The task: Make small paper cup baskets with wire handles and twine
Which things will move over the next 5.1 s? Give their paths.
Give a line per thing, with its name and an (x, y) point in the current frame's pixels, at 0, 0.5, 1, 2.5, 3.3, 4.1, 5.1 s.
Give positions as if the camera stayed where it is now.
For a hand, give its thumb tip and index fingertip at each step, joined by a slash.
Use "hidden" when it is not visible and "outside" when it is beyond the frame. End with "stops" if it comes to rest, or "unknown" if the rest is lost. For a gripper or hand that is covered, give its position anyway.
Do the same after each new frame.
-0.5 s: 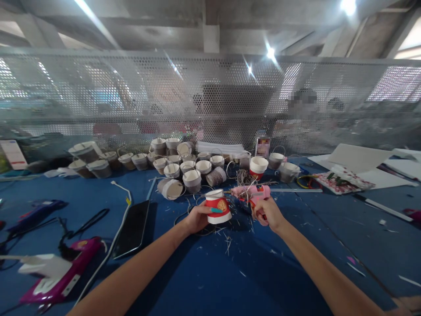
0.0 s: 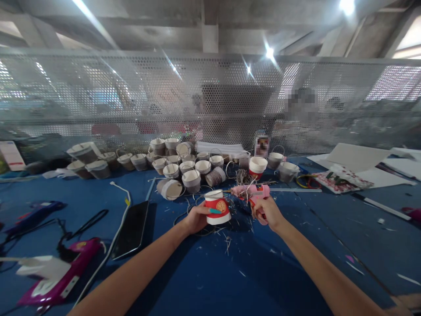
red and white paper cup: (217, 207) (217, 206) (217, 207) (222, 206) (224, 209) (227, 216) (217, 200)
pink hot glue gun: (256, 194) (270, 190) (286, 210) stops
strand of twine: hidden hidden (232, 201) (239, 193) (238, 195) (239, 198) (238, 190)
left hand: (211, 213)/(221, 200) (214, 210)/(221, 198) (214, 210)/(223, 199) (226, 211)/(224, 196) (226, 213)/(227, 200) (226, 220)/(230, 206) (225, 212)/(217, 193)
right hand: (256, 208)/(255, 211) (270, 197)/(277, 195) (238, 204)/(237, 201) (248, 191)/(244, 196) (245, 194)/(241, 200) (242, 195)/(241, 204) (257, 194)/(248, 194)

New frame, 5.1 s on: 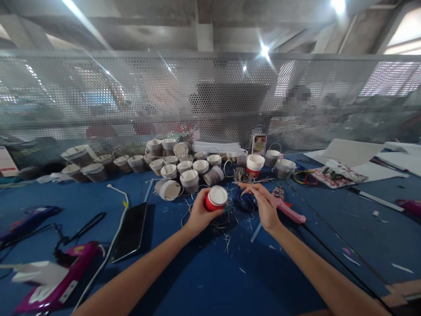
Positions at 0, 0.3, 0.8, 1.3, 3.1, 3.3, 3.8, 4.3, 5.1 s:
pink hot glue gun: (285, 207) (285, 207) (285, 207) (285, 207) (285, 207) (285, 207) (274, 201) (271, 181) (247, 200)
strand of twine: (236, 189) (231, 197) (231, 193) (232, 195) (233, 193) (237, 192) hidden hidden hidden
left hand: (223, 211)/(215, 192) (222, 209)/(213, 192) (223, 208)/(214, 192) (224, 211)/(216, 194) (212, 206)/(218, 194) (209, 205)/(217, 195) (208, 201)/(217, 195) (213, 206)/(215, 195) (218, 211)/(221, 198)
right hand: (255, 191)/(246, 192) (248, 199)/(240, 208) (252, 191)/(246, 201) (252, 190)/(246, 201) (238, 197)/(241, 192) (243, 194)/(245, 189) (275, 216)/(281, 200) (267, 186)/(266, 191) (246, 201)/(242, 207)

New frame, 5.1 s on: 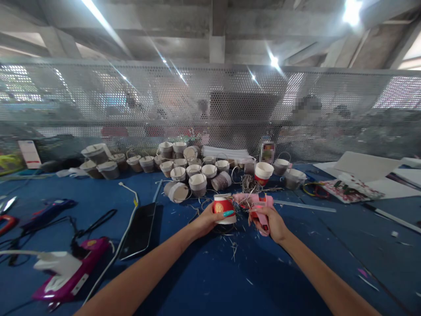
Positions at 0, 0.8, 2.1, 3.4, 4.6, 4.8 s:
red and white paper cup: (224, 210) (224, 209) (223, 208) (228, 213) (233, 220) (234, 220)
pink hot glue gun: (258, 207) (260, 206) (274, 199) (289, 211) stops
left hand: (228, 216)/(229, 204) (226, 215)/(229, 203) (224, 215)/(229, 203) (234, 222)/(231, 205) (235, 230)/(236, 211) (234, 231)/(236, 210)
right hand: (255, 208)/(251, 214) (257, 206)/(256, 217) (272, 203)/(277, 204) (256, 201)/(254, 216) (251, 200)/(249, 211) (249, 201)/(248, 211)

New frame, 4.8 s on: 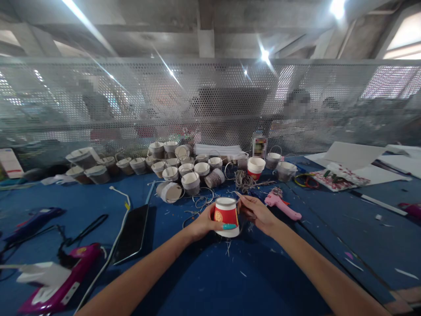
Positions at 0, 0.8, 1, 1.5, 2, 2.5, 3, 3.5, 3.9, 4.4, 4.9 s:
red and white paper cup: (226, 217) (229, 224) (229, 224) (216, 203) (225, 210) stops
left hand: (226, 227)/(229, 206) (227, 238)/(230, 209) (227, 239)/(231, 210) (223, 213)/(215, 195) (229, 217)/(223, 202) (229, 219)/(224, 203) (228, 219)/(224, 203) (228, 218)/(224, 202) (227, 215)/(223, 202) (227, 216)/(223, 203) (228, 219)/(223, 202)
right hand: (240, 196)/(240, 207) (236, 202)/(238, 212) (236, 201)/(239, 212) (245, 197)/(240, 195) (237, 197)/(242, 208) (236, 198)/(241, 209) (237, 200)/(241, 212) (237, 201)/(239, 213) (238, 203)/(238, 213) (239, 203)/(237, 213) (239, 199)/(241, 213)

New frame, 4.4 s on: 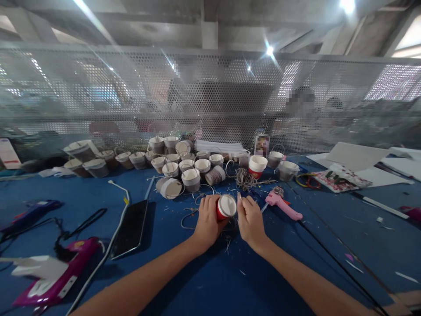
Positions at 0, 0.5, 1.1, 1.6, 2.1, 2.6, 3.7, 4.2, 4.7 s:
strand of twine: (238, 199) (239, 199) (239, 200) (238, 201) (238, 200) (230, 207) (241, 193) stops
left hand: (227, 214)/(224, 201) (229, 217)/(224, 200) (233, 224)/(229, 203) (235, 230)/(232, 207) (237, 232)/(232, 206) (233, 220)/(227, 204) (229, 222)/(223, 196) (229, 214)/(219, 194) (220, 208)/(219, 193)
right hand: (240, 201)/(237, 211) (241, 198)/(242, 212) (238, 198)/(245, 212) (236, 198)/(245, 212) (237, 196)/(246, 210) (232, 208)/(235, 217) (248, 191)/(248, 205) (249, 190)/(251, 208) (250, 191)/(249, 209)

